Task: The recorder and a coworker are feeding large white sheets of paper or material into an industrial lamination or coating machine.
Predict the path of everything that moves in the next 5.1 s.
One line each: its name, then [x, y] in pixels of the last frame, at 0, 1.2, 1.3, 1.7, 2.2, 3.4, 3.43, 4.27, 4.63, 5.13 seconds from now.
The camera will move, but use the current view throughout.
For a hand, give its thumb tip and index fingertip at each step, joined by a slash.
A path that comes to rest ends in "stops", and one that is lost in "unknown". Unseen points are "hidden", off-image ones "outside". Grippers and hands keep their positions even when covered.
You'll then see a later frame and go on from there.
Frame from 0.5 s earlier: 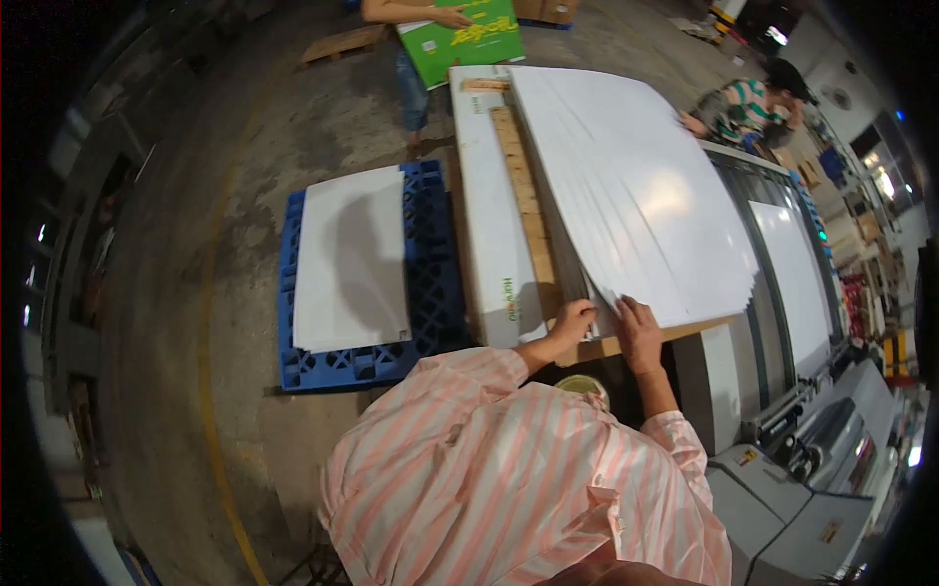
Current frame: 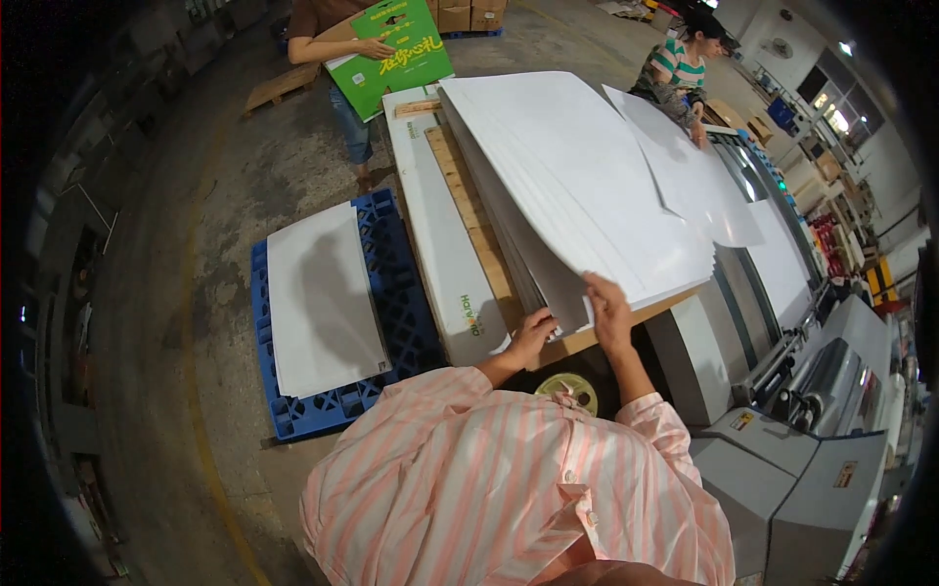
left hand: [555, 315]/[557, 322] [546, 316]/[543, 298] [551, 314]/[552, 303] [546, 304]/[549, 297] [549, 343]/[557, 324] [547, 304]/[544, 294] [548, 304]/[540, 291] [554, 316]/[557, 319] [555, 324]/[559, 310] [534, 295]/[535, 286]
right hand: [590, 291]/[588, 277] [579, 319]/[572, 295] [584, 318]/[574, 293] [569, 322]/[575, 301] [574, 319]/[570, 305] [581, 296]/[586, 291] [582, 298]/[586, 293] [566, 318]/[572, 298] [602, 281]/[600, 274] [583, 318]/[568, 292]

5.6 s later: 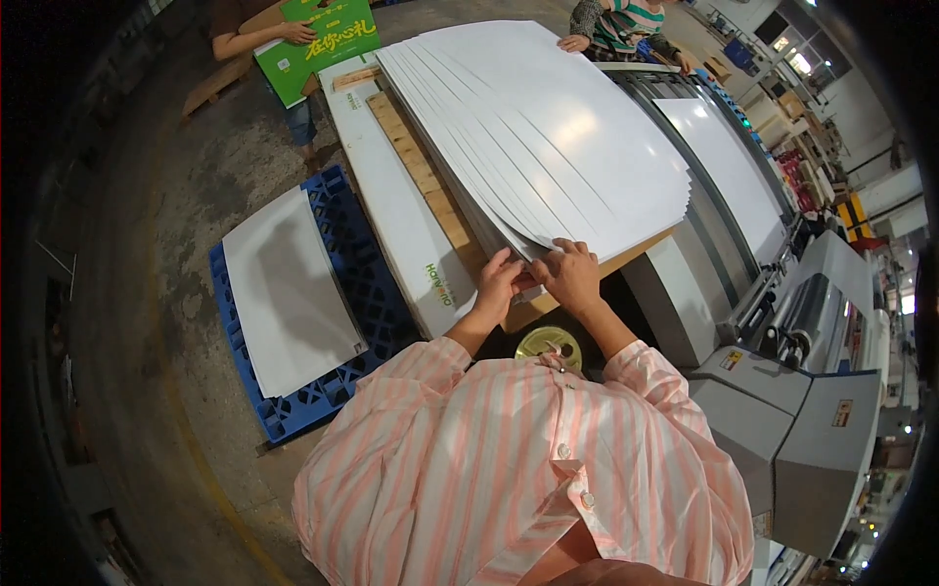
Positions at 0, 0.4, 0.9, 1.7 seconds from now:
left hand: [517, 259]/[523, 250] [523, 262]/[514, 248] [527, 267]/[530, 271] [520, 258]/[526, 259]
right hand: [540, 263]/[551, 258] [560, 264]/[559, 247] [566, 256]/[562, 244] [544, 269]/[547, 261]

